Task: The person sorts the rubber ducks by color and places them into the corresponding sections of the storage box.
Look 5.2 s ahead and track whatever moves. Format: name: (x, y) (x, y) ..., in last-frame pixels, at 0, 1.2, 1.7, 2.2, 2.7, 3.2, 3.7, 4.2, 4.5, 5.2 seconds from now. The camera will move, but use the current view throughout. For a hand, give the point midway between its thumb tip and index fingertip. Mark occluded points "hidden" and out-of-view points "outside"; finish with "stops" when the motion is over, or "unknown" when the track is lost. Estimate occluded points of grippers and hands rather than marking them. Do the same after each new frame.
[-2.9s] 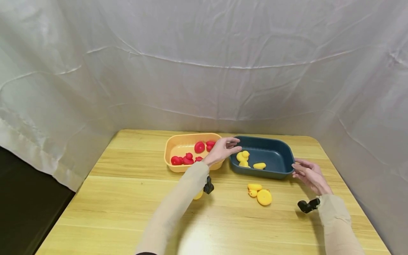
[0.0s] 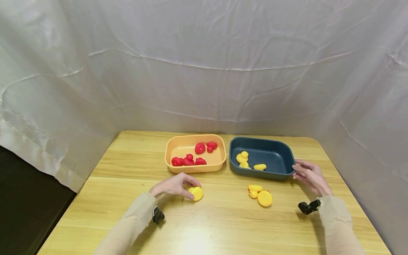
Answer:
yellow rubber duck: (196, 193) (201, 187) (206, 184) (216, 176) (223, 168) (231, 164) (238, 160) (244, 156) (247, 155) (252, 159)
left hand: (199, 193) (204, 186) (209, 181) (219, 175) (226, 167) (233, 162) (241, 157) (247, 154) (251, 153) (254, 149)

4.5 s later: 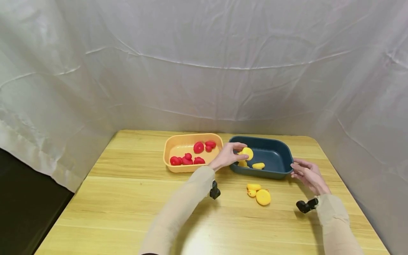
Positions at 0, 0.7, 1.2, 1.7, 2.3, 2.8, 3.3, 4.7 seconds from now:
yellow rubber duck: (253, 189) (253, 189) (253, 189) (253, 189) (253, 189) (253, 189) (254, 189) (251, 180)
left hand: (249, 152) (252, 148) (253, 155) (254, 171) (258, 188) (258, 190) (258, 191) (255, 181)

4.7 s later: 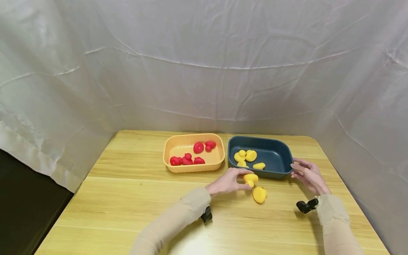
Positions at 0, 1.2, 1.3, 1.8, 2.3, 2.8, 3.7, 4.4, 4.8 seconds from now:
yellow rubber duck: (251, 180) (249, 162) (248, 160) (250, 154) (252, 151) (255, 149) (277, 154) stops
left hand: (254, 181) (252, 162) (251, 160) (253, 156) (255, 152) (259, 151) (256, 150) (257, 168) (258, 179)

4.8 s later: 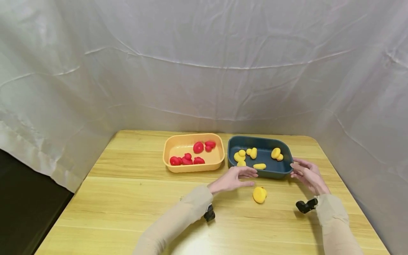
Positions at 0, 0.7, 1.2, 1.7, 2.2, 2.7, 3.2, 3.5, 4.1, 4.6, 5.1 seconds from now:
yellow rubber duck: (259, 195) (259, 195) (260, 195) (257, 196) (257, 195) (255, 190) (255, 185) (253, 182) (248, 171) (248, 162) (249, 157)
left hand: (257, 179) (260, 190) (263, 193) (261, 196) (262, 196) (261, 191) (257, 184) (255, 181) (251, 171) (251, 161) (251, 155)

